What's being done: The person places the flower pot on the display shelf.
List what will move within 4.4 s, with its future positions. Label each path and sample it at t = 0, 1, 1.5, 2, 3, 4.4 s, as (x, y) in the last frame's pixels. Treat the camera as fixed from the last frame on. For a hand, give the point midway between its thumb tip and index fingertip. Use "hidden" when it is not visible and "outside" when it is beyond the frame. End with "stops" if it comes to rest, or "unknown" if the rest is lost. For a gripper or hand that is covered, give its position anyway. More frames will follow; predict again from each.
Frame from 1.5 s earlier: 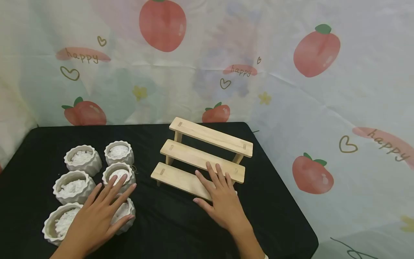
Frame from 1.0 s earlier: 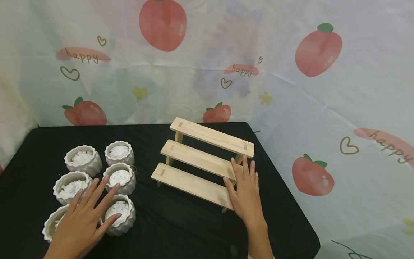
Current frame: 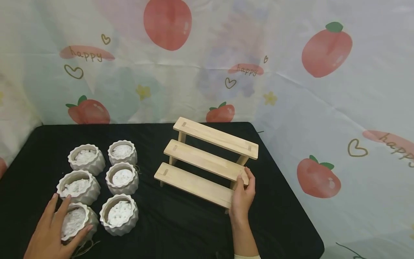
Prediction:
white ribbed ceramic flower pot: (76, 224) (74, 223) (72, 225) (71, 225) (62, 218) (122, 177)
left hand: (88, 208) (87, 218) (83, 221) (84, 220) (77, 209) (130, 167)

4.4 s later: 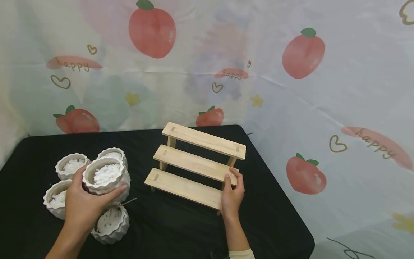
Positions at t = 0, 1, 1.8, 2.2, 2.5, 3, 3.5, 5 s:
white ribbed ceramic flower pot: (107, 178) (132, 156) (144, 143) (153, 135) (160, 129) (168, 125) (172, 122) (179, 119)
left hand: (118, 172) (143, 151) (156, 138) (165, 130) (173, 126) (179, 121) (183, 118) (189, 115)

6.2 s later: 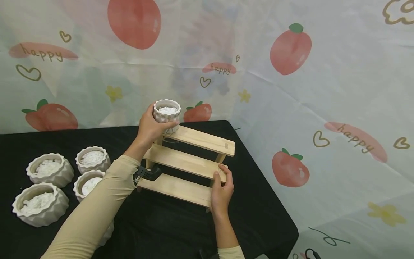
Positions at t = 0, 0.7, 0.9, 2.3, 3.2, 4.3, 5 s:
white ribbed ceramic flower pot: (104, 232) (104, 232) (104, 232) (104, 232) (104, 232) (104, 232) (82, 230)
left hand: (177, 112) (176, 112) (175, 113) (154, 150) (132, 184) (103, 208) (105, 221)

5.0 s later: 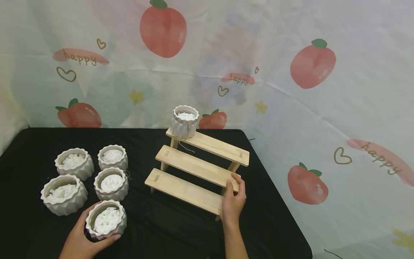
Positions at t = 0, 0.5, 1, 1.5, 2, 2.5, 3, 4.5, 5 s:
white ribbed ceramic flower pot: (107, 220) (107, 221) (108, 221) (114, 216) (128, 205) (142, 193) (157, 184) (176, 164) (181, 160)
left hand: (119, 218) (120, 218) (121, 219) (126, 215) (139, 204) (152, 192) (167, 182) (185, 164) (190, 160)

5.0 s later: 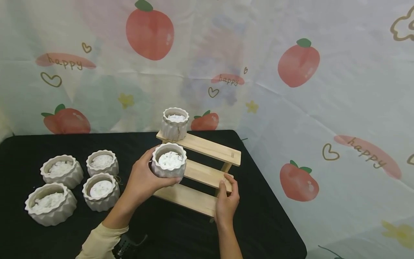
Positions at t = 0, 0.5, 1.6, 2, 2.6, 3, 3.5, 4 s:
white ribbed ceramic flower pot: (169, 162) (180, 157) (191, 151) (194, 148) (200, 144) (205, 143) (210, 142) (215, 141)
left hand: (181, 162) (191, 157) (201, 149) (205, 148) (210, 144) (215, 142) (221, 141) (225, 140)

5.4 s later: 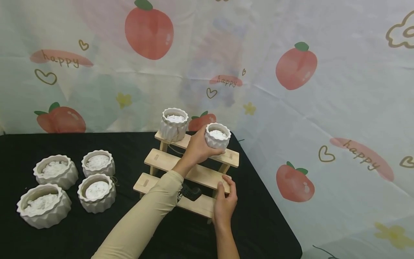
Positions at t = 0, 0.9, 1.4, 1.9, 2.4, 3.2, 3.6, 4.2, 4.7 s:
left hand: (225, 138) (225, 138) (225, 137) (225, 137) (225, 138) (221, 138) (217, 141) (207, 154) (201, 163)

